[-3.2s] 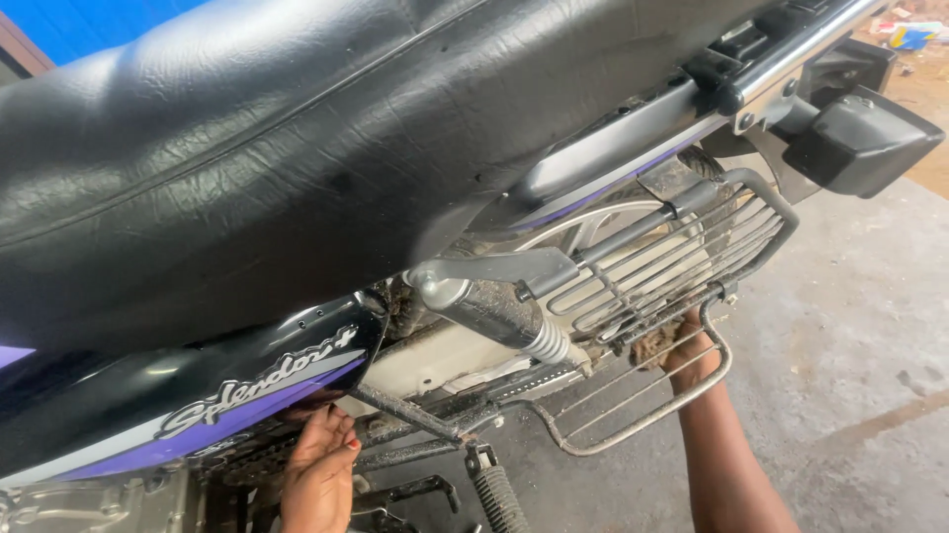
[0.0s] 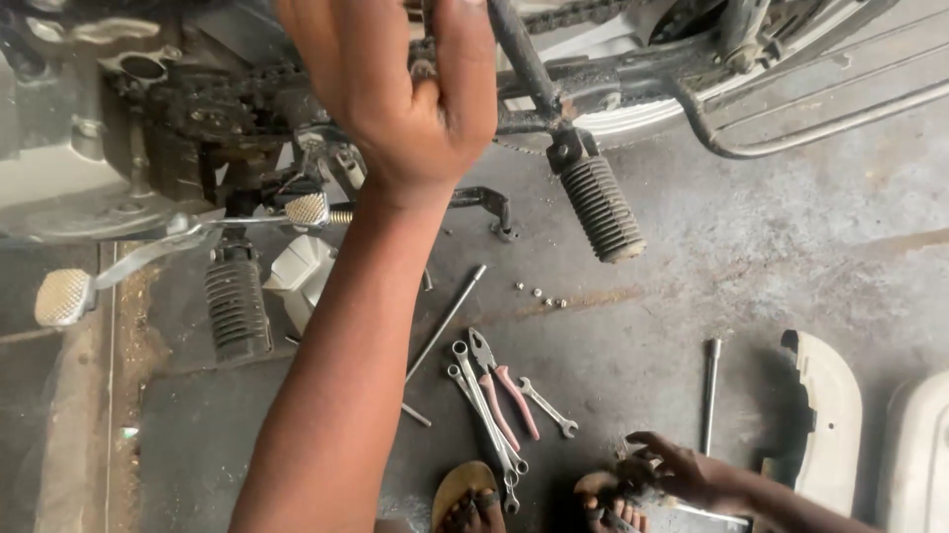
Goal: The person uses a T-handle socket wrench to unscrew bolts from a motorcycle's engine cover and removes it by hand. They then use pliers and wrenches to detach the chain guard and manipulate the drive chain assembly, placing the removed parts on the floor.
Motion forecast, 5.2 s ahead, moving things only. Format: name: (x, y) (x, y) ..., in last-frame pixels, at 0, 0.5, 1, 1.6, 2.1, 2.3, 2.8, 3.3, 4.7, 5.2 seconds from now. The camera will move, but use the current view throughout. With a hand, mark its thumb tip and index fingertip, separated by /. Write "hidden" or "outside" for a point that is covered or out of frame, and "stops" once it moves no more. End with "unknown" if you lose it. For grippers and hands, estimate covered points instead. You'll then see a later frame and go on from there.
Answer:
pink-handled pliers: (497, 382) (497, 382) (497, 382) (502, 390) (491, 349) (546, 276) (574, 234) (513, 223) (529, 204) (533, 212)
black motorcycle side stand: (463, 198) (463, 198) (463, 198) (463, 198) (418, 202) (410, 218) (359, 271) (333, 283) stops
dirty rag: (635, 471) (629, 491) (623, 488) hidden hidden hidden hidden hidden hidden hidden
right hand: (644, 477)/(622, 455) (637, 519)/(622, 505) (640, 496)/(618, 489) (513, 383)/(518, 377) (500, 356)/(503, 366) (552, 295)/(552, 295) (603, 224)/(583, 222) (509, 242)/(505, 226) (526, 233)/(523, 195) (580, 207)/(557, 216)

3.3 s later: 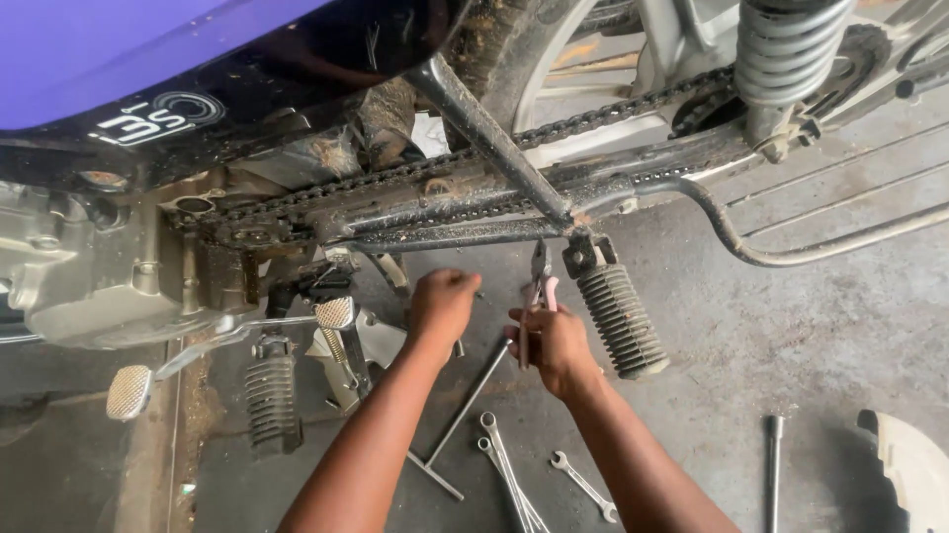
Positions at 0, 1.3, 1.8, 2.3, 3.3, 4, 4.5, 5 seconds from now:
pink-handled pliers: (538, 293) (552, 275) (558, 280) (564, 285) (584, 277) (570, 325) (542, 304) (544, 300)
right hand: (532, 321)/(528, 301) (549, 313)/(544, 270) (607, 276)/(584, 285) (559, 307)/(555, 270) (589, 267)/(557, 277) (546, 338)/(557, 333) (551, 342)/(525, 317) (560, 337)/(530, 310)

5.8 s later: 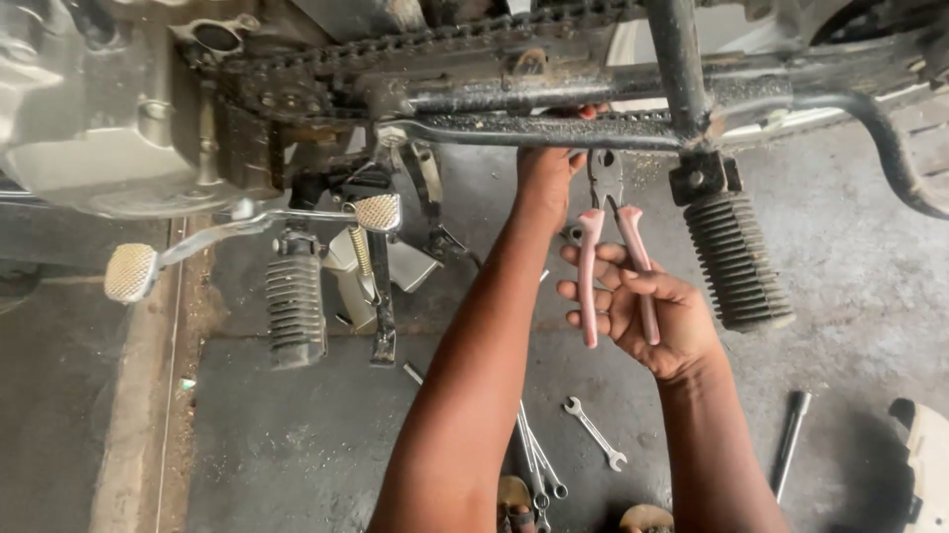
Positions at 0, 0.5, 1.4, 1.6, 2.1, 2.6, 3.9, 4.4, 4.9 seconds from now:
pink-handled pliers: (611, 234) (622, 229) (626, 230) (629, 228) (629, 236) (629, 232) (614, 251) (643, 213) (622, 197)
motorcycle drive chain: (512, 24) (527, 26) (533, 23) (540, 22) (534, 24) (534, 25) (539, 20) (561, 14) (548, 12)
left hand: (577, 122)/(584, 117) (586, 115)/(590, 113) (591, 119)/(595, 117) (593, 122)/(595, 119) (591, 123)/(590, 117) (592, 124)/(591, 116) (587, 128)/(586, 119) (600, 124)/(595, 115) (584, 131)/(577, 126)
right hand: (633, 276)/(583, 243) (641, 268)/(592, 237) (643, 275)/(598, 242) (642, 277)/(597, 237) (637, 278)/(627, 254) (613, 296)/(608, 237) (598, 302)/(591, 282) (635, 232)/(626, 220) (620, 239)/(612, 231)

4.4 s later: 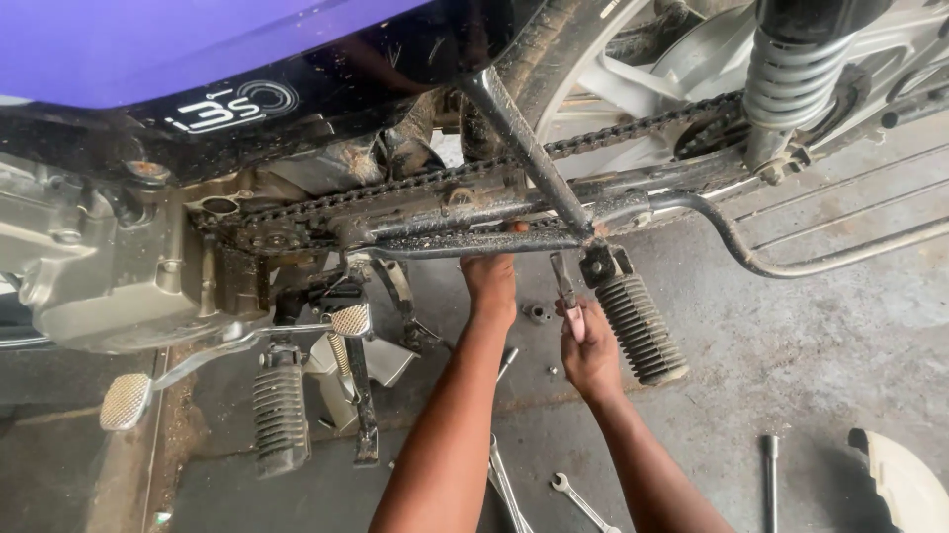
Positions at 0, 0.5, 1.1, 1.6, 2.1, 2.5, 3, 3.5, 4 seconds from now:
pink-handled pliers: (569, 301) (558, 286) (583, 345) (633, 443) stops
motorcycle drive chain: (467, 172) (456, 172) (449, 184) (474, 184) (474, 184) (474, 184) (481, 207) (470, 207) (469, 207)
left hand: (523, 234)/(518, 227) (512, 240)/(506, 236) (480, 270)/(469, 286) (524, 326)/(496, 316) (541, 325)/(565, 359) (575, 345)/(625, 365) (617, 359)/(660, 367) (620, 375)/(640, 364) (574, 380)/(573, 378)
right hand: (570, 316)/(561, 306) (566, 321)/(557, 315) (594, 378)/(590, 369) (717, 392)/(684, 354) outside (591, 382)/(588, 370) (691, 346)/(667, 357) (630, 358)/(632, 350) (680, 365)/(676, 356)

